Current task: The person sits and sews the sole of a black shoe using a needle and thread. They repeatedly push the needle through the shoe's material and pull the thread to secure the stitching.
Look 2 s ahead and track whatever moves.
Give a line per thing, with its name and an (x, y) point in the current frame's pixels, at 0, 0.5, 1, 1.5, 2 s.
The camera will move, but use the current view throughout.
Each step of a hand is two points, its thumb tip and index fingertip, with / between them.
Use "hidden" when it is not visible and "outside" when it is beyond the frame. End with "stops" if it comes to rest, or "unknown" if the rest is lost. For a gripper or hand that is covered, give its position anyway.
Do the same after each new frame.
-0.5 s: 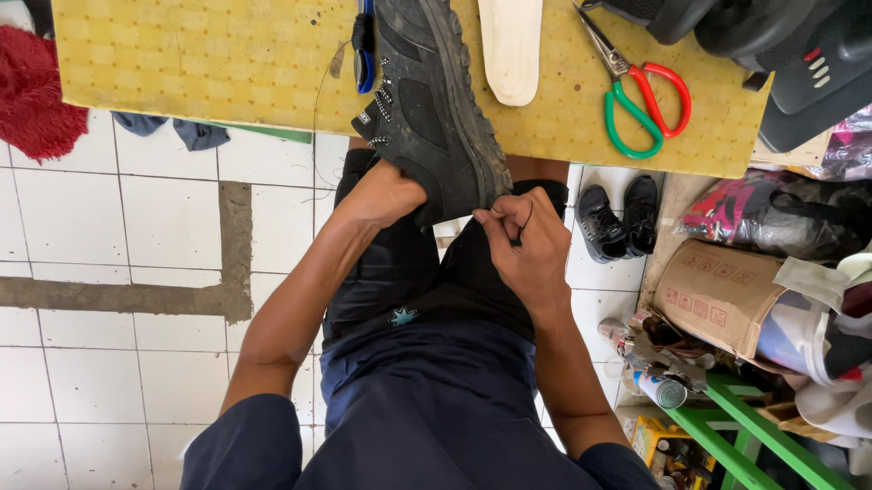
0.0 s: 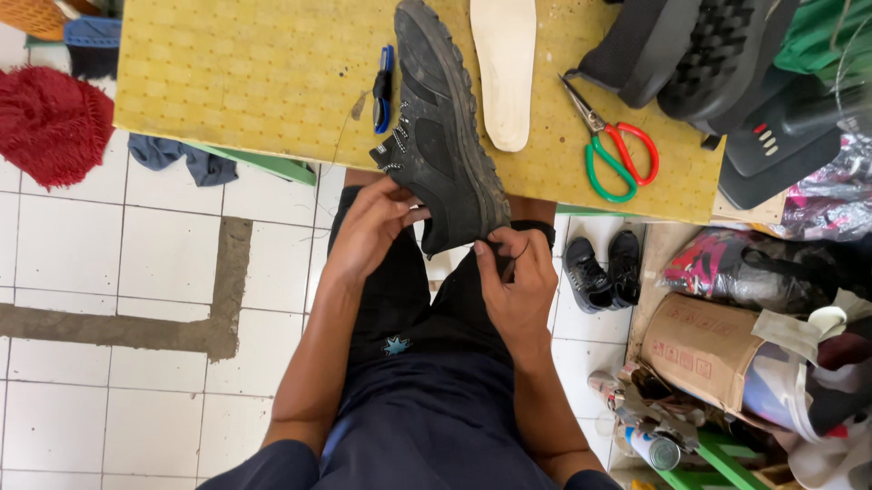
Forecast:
black hiking shoe: (441, 136) (435, 106) stops
left hand: (408, 208)/(424, 170) (404, 129)/(412, 118) (349, 215)/(364, 218) (348, 199)/(357, 193) (430, 242)/(429, 247)
right hand: (483, 240)/(493, 237) (425, 264)/(424, 244) (475, 225)/(464, 222) (467, 196)/(448, 196) (458, 204)/(445, 210)

